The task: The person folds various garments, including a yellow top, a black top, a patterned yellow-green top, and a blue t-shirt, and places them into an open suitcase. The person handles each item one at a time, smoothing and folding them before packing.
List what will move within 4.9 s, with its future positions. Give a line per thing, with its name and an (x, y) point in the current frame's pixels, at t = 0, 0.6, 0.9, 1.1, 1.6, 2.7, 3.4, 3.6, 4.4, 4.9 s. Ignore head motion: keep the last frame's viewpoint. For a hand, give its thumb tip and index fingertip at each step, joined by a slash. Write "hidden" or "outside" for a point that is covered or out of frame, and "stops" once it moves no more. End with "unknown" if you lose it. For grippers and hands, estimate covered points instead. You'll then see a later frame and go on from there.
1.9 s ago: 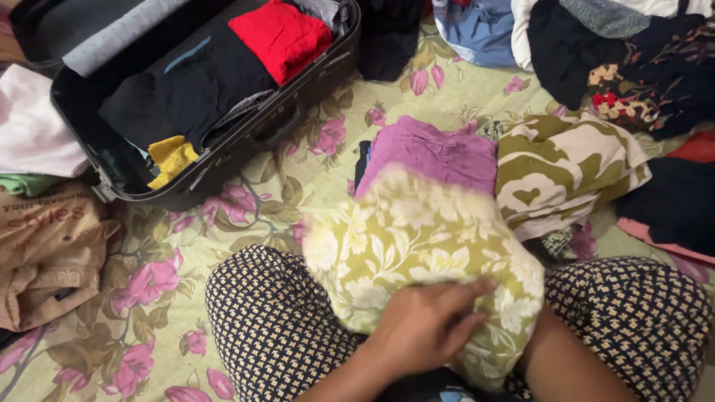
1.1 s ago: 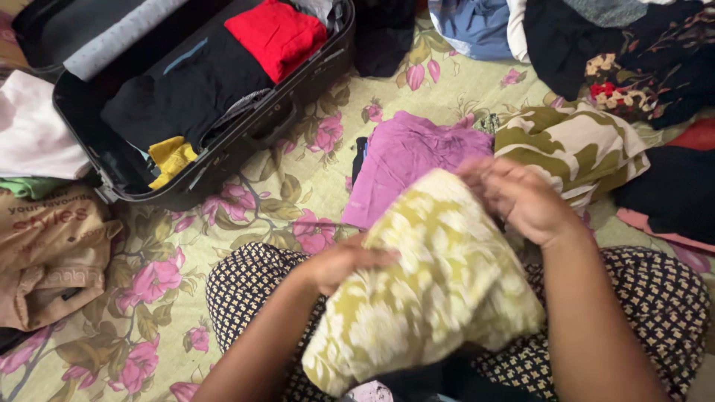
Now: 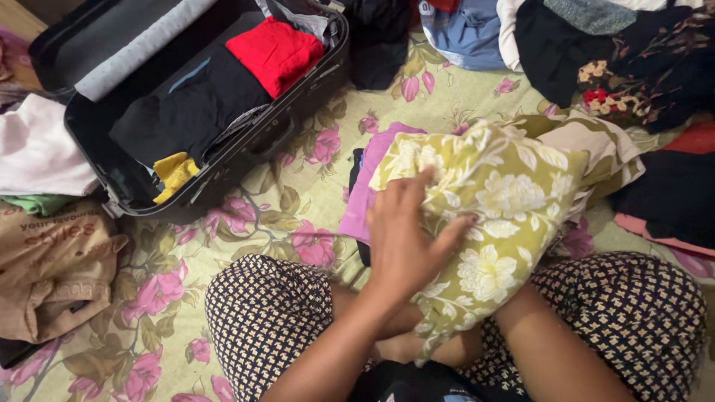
yellow-green top with white flowers: (486, 218) (496, 216) (502, 214) (486, 212) (454, 213) (387, 187) (149, 69) (175, 86) (206, 88) (206, 88)
left hand: (469, 224)/(426, 171) (521, 280)/(525, 238) (522, 252)/(513, 169) (475, 181)/(443, 121) (414, 173)/(399, 167) (353, 153)/(362, 144) (186, 164)/(191, 143) (198, 159)/(199, 145) (405, 155)/(393, 126) (432, 197)/(424, 161)
right hand: (489, 190)/(447, 174) (490, 227)/(456, 210) (496, 211)/(469, 188) (489, 172)/(456, 153) (492, 179)/(452, 170) (440, 212)/(419, 208) (226, 87)/(225, 75) (229, 111)/(240, 90) (414, 146)/(412, 119) (459, 95)/(461, 71)

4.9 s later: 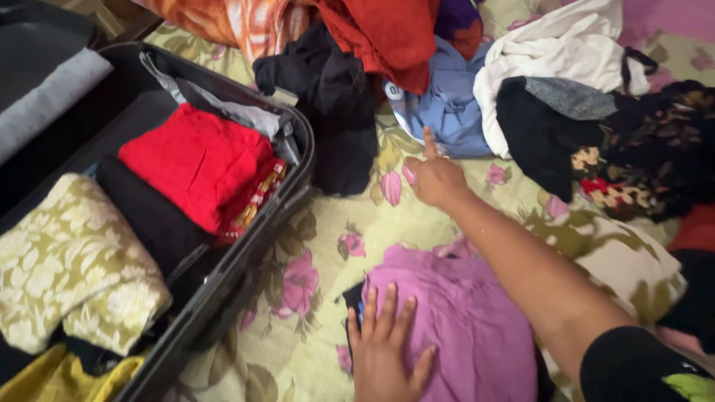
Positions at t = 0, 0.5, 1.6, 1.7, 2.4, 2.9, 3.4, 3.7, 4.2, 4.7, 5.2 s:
blue t-shirt: (445, 106) (443, 143) outside outside outside outside hidden outside outside outside outside
left hand: (431, 351)/(409, 299) (422, 339)/(402, 293) outside outside outside outside unknown
right hand: (416, 188)/(412, 157) (445, 214)/(455, 206) outside outside outside outside unknown

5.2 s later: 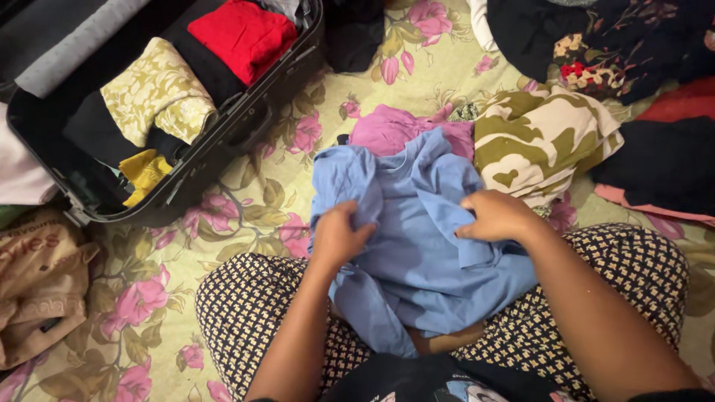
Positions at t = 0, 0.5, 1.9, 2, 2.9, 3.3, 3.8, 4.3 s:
blue t-shirt: (413, 234) (407, 237) (380, 286) (387, 291) outside (337, 184) (312, 23) outside
left hand: (375, 223)/(357, 210) (402, 231)/(397, 209) (295, 216)/(333, 197) (283, 212)/(325, 183) unknown
right hand: (457, 235)/(467, 220) (412, 229)/(405, 201) (410, 249)/(379, 213) (419, 285)/(383, 257) unknown

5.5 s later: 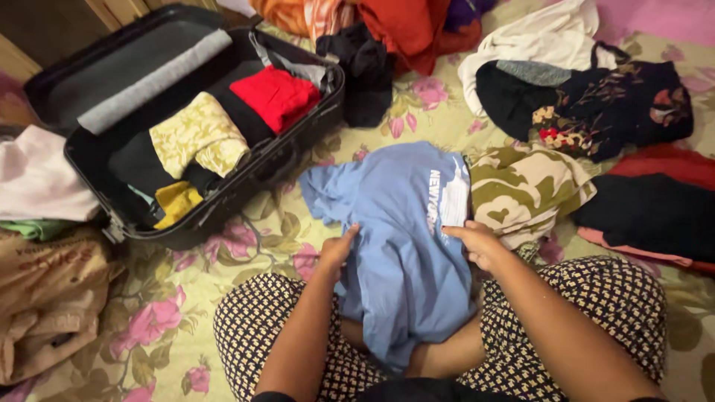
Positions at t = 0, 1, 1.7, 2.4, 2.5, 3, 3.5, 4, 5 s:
blue t-shirt: (402, 240) (403, 242) (402, 240) (432, 171) (431, 179) (433, 200) (420, 223) (405, 209) (434, 186)
left hand: (356, 228)/(348, 243) (352, 217)/(338, 227) (348, 212)/(345, 219) (285, 139)/(259, 109) (287, 142)/(244, 110) (302, 197)/(284, 160) (310, 196)/(297, 156) (289, 224)/(262, 166) (325, 106)/(320, 99)
right hand: (447, 232)/(447, 228) (453, 228)/(452, 220) (455, 221)/(452, 215) (575, 110)/(627, 33) (575, 106)/(641, 22) (632, 104)/(676, 75) (549, 156)/(542, 96) (542, 148)/(533, 83) (536, 74)/(546, 60)

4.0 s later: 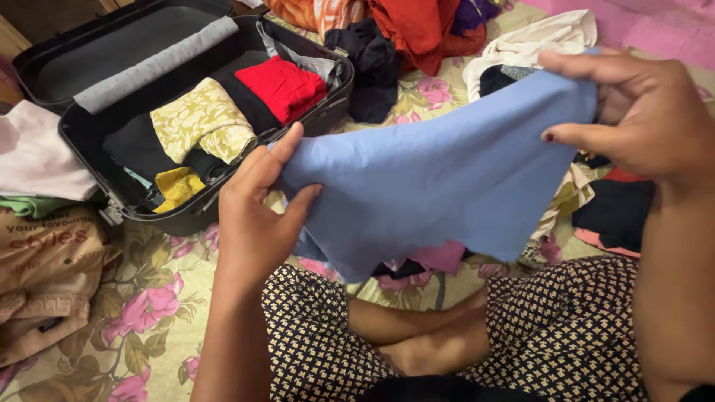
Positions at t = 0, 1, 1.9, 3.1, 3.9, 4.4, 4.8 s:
blue t-shirt: (430, 179) (441, 174) (432, 205) (429, 210) (427, 208) (430, 209) (434, 203)
left hand: (317, 191)/(300, 130) (343, 93)/(338, 87) (351, 226)/(342, 225) (388, 223)/(374, 201) (401, 219)/(374, 203) (398, 207)/(389, 200) (381, 210)/(383, 207)
right hand: (554, 127)/(548, 69) (537, 76)/(547, 63) (401, 246)/(400, 218) (470, 234)/(457, 209) (494, 215)/(508, 211) (504, 203)/(506, 206) (525, 221)/(529, 221)

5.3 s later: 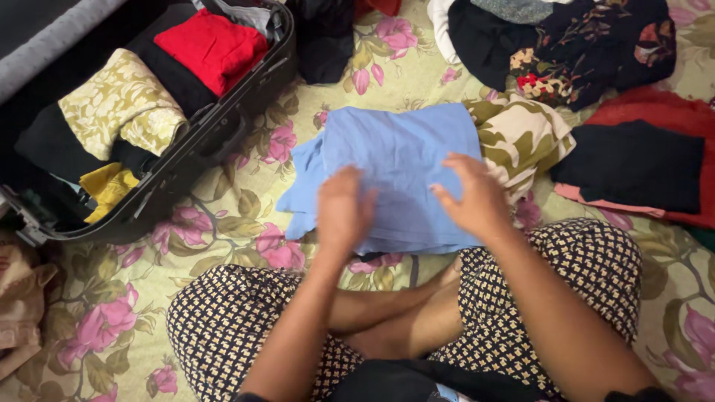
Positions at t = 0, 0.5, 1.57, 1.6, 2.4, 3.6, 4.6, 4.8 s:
blue t-shirt: (393, 179) (395, 179) (395, 174) (394, 173) (394, 176) (406, 177) (407, 173) (403, 179)
left hand: (374, 191)/(360, 171) (286, 184)/(275, 191) (322, 168)/(319, 164) (338, 169)/(334, 159) (378, 200)/(387, 175) (301, 198)/(308, 205) (304, 192)/(307, 199) (295, 186)/(298, 190)
right hand: (436, 189)/(447, 165) (406, 229)/(411, 188) (407, 231)/(409, 187) (407, 231)/(409, 187) (417, 179)/(418, 157) (390, 261)/(368, 215) (382, 248)/(356, 224) (379, 253)/(358, 229)

